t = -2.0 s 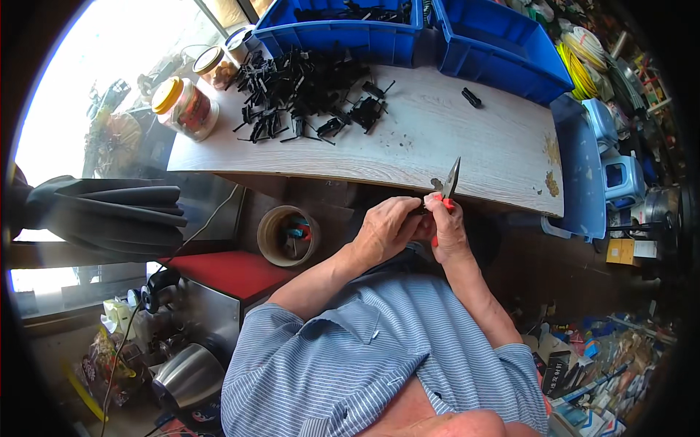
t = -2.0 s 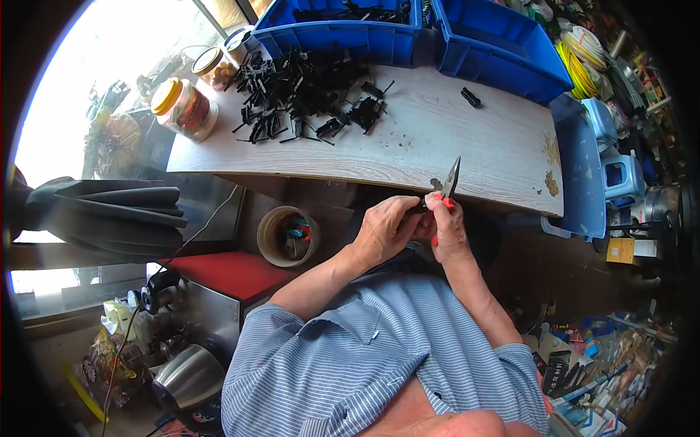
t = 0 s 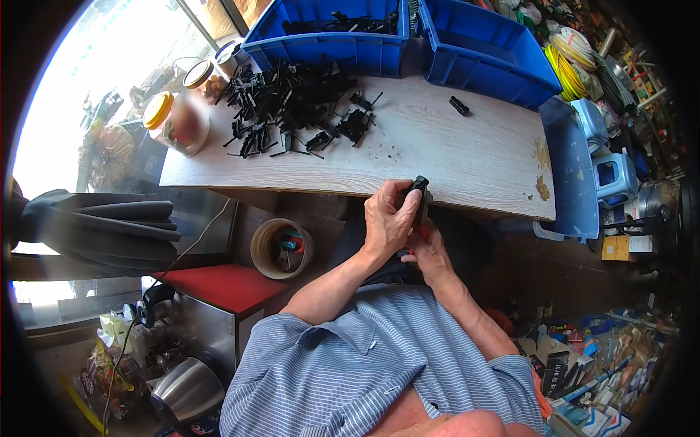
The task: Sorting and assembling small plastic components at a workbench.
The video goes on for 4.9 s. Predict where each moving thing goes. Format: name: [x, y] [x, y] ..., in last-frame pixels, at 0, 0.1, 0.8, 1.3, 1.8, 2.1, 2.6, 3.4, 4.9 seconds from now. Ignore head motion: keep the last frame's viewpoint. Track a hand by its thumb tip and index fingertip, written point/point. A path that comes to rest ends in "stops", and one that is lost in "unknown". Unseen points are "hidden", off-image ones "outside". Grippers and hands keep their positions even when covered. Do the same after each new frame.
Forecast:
red-handled needle-nose pliers: [422, 226] [422, 227] [423, 227] [440, 218] stops
black plastic clip: [418, 187] [417, 186] [420, 188] [445, 142] [440, 123] stops
black plastic clip: hidden hidden hidden hidden hidden hidden hidden [372, 124] [410, 214]
black plastic clip: [318, 141] [318, 141] [318, 141] [318, 141] [328, 149] [335, 154] hidden hidden [338, 142]
left hand: [415, 191]/[410, 185] [416, 191]/[410, 185] [419, 193]/[411, 186] [443, 150]/[437, 140] [320, 155]/[321, 136] [338, 160]/[336, 145] [355, 152]/[354, 133] [375, 131]/[374, 118] [411, 225]/[408, 208]
right hand: [409, 228]/[407, 225] [408, 230]/[407, 225] [405, 228]/[402, 230] [424, 218]/[420, 221] [428, 225]/[422, 223] [428, 224]/[423, 223] [427, 224]/[422, 225] [427, 224]/[423, 227] [423, 225]/[422, 216]

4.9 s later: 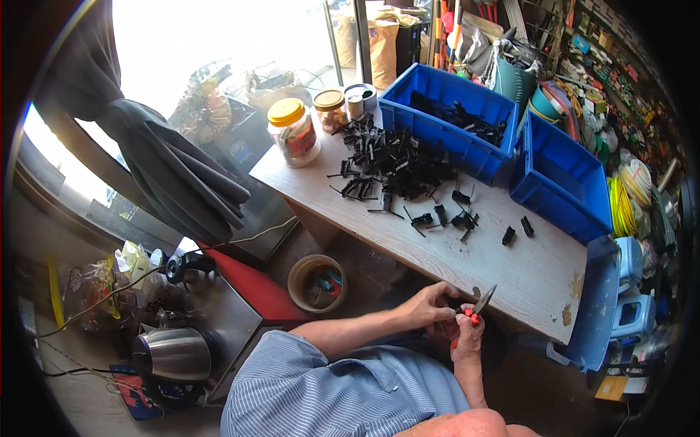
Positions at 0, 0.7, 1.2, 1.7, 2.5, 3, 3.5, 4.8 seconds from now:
red-handled needle-nose pliers: [472, 312] [472, 309] [468, 310] [466, 312] [465, 314] [474, 309] [475, 309] [455, 311]
black plastic clip: [453, 303] [454, 307] [454, 306] [452, 311] [448, 315] [452, 308] [451, 313] [464, 276]
left hand: [452, 312]/[454, 297] [451, 297]/[458, 294] [450, 300]/[459, 299] [451, 303]/[455, 306] [450, 307]/[448, 311] [449, 305]/[454, 303] [442, 324]/[455, 304] [463, 282]/[461, 274]
right hand: [460, 315]/[461, 308] [458, 311]/[461, 306] [455, 312]/[455, 306] [452, 312]/[451, 312] [448, 313]/[450, 320] [460, 306]/[460, 309] [463, 304]/[461, 306] [443, 310]/[441, 302]

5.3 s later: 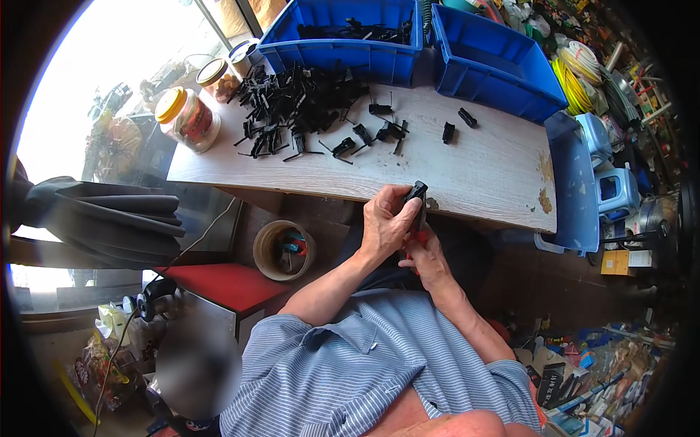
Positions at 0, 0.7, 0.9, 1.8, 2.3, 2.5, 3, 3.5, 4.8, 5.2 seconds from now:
red-handled needle-nose pliers: [419, 233] [436, 222] [449, 219] [446, 221] [443, 222] [444, 223] [446, 223] stops
black plastic clip: [416, 192] [436, 182] [458, 176] [452, 153] stops
black plastic clip: hidden hidden hidden [396, 131] [384, 120] [386, 127] [410, 166] [409, 173] [424, 212] [426, 214]
black plastic clip: hidden hidden hidden hidden [398, 115] [398, 120] [400, 144] stops
left hand: [416, 199]/[411, 190] [440, 188]/[433, 179] [458, 178]/[452, 167] [392, 139]/[392, 126] [392, 123]/[384, 115] [393, 130]/[385, 124] [402, 175]/[404, 159] [412, 180]/[413, 163] [421, 204]/[417, 196] [420, 205]/[420, 199]
right hand: [405, 233]/[403, 226] [420, 226]/[414, 225] [433, 218]/[427, 219] [436, 224]/[428, 224] [432, 225]/[425, 227] [430, 225]/[424, 227] [430, 226]/[426, 231] [432, 223]/[429, 232] [435, 223]/[434, 216] [436, 224]/[435, 213]

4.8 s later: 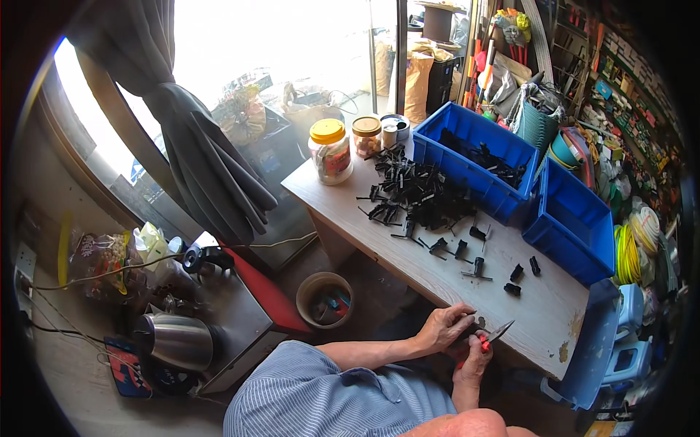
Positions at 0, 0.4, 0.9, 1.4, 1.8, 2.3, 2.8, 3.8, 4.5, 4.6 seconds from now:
red-handled needle-nose pliers: [486, 342] [485, 343] [482, 342] [477, 342] [480, 342] [482, 338] [481, 342] [464, 339] [467, 340] [472, 343]
black plastic clip: [470, 327] [470, 329] [468, 338] [460, 339] [463, 337] [456, 340] [460, 338] [483, 308] [488, 304] [497, 301]
left hand: [472, 319]/[472, 312] [471, 319]/[472, 315] [469, 328]/[471, 329] [465, 330]/[463, 335] [462, 331]/[462, 336] [445, 350]/[464, 331] [454, 346]/[460, 334] [478, 312]/[476, 306] [481, 311]/[480, 301] [490, 306]/[491, 296]
right hand: [475, 338]/[475, 333] [475, 340]/[476, 332] [470, 340]/[472, 335] [463, 339]/[463, 343] [466, 337]/[465, 341] [471, 333]/[469, 335] [471, 336]/[466, 337] [455, 335]/[453, 330] [454, 339]/[451, 339] [461, 341]/[458, 341]

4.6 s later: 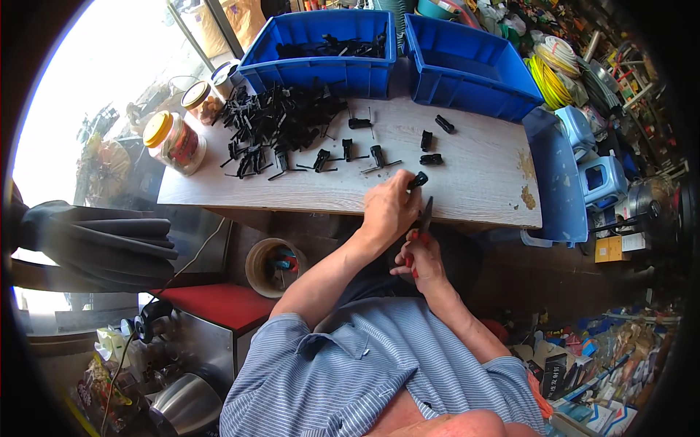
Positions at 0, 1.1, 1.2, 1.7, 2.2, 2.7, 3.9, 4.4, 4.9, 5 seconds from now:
red-handled needle-nose pliers: [421, 234] [433, 235] [433, 235] [435, 235] [444, 229] [444, 230] [434, 230] [429, 232] [428, 232] [429, 239]
black plastic clip: [418, 181] [467, 134] stops
black plastic clip: [377, 156] [398, 171] [398, 170] [399, 165] [421, 203] [419, 229] [406, 238] stops
left hand: [416, 188]/[410, 179] [402, 195]/[405, 185] [402, 193]/[404, 183] [397, 179]/[398, 161] [414, 216]/[420, 198] [417, 246]/[420, 222] [397, 227]/[407, 225] [405, 230]/[410, 236] [409, 227]/[412, 239] [411, 231]/[412, 243]
right hand: [408, 238]/[405, 239] [420, 240]/[415, 244] [420, 240]/[416, 244] [420, 239]/[418, 247] [428, 227]/[425, 233] [428, 231]/[428, 229] [417, 236]/[417, 229] [412, 237]/[414, 238] [410, 237]/[414, 241] [413, 243]/[416, 248]

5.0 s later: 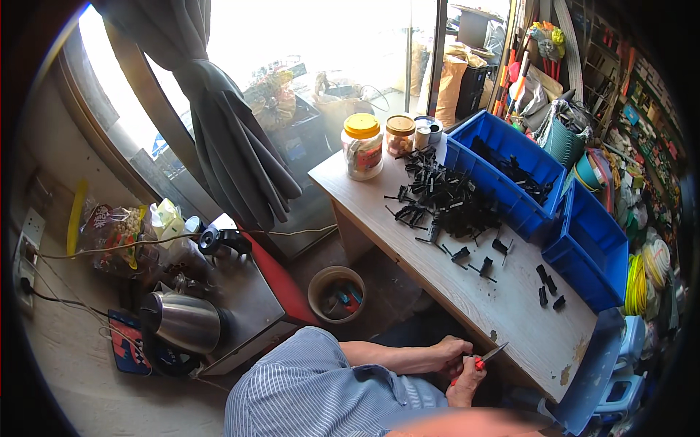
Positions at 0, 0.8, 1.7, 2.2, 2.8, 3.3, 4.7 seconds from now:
red-handled needle-nose pliers: [479, 362] [489, 357] [486, 349] [467, 361] [472, 352] [472, 350] [485, 357]
black plastic clip: [466, 354] [467, 354] [487, 323] [497, 326] [494, 323] [494, 321] [534, 294]
left hand: [471, 347]/[465, 357] [459, 363]/[477, 346] [484, 329]/[486, 320] [493, 330]/[494, 325] [489, 326]/[489, 319] [490, 326]/[488, 319] [493, 289]/[507, 271]
right hand: [467, 357]/[466, 362] [480, 350]/[479, 349] [479, 345]/[475, 341] [473, 343]/[473, 335] [461, 349]/[464, 338] [463, 346]/[464, 338] [476, 354]/[471, 353]

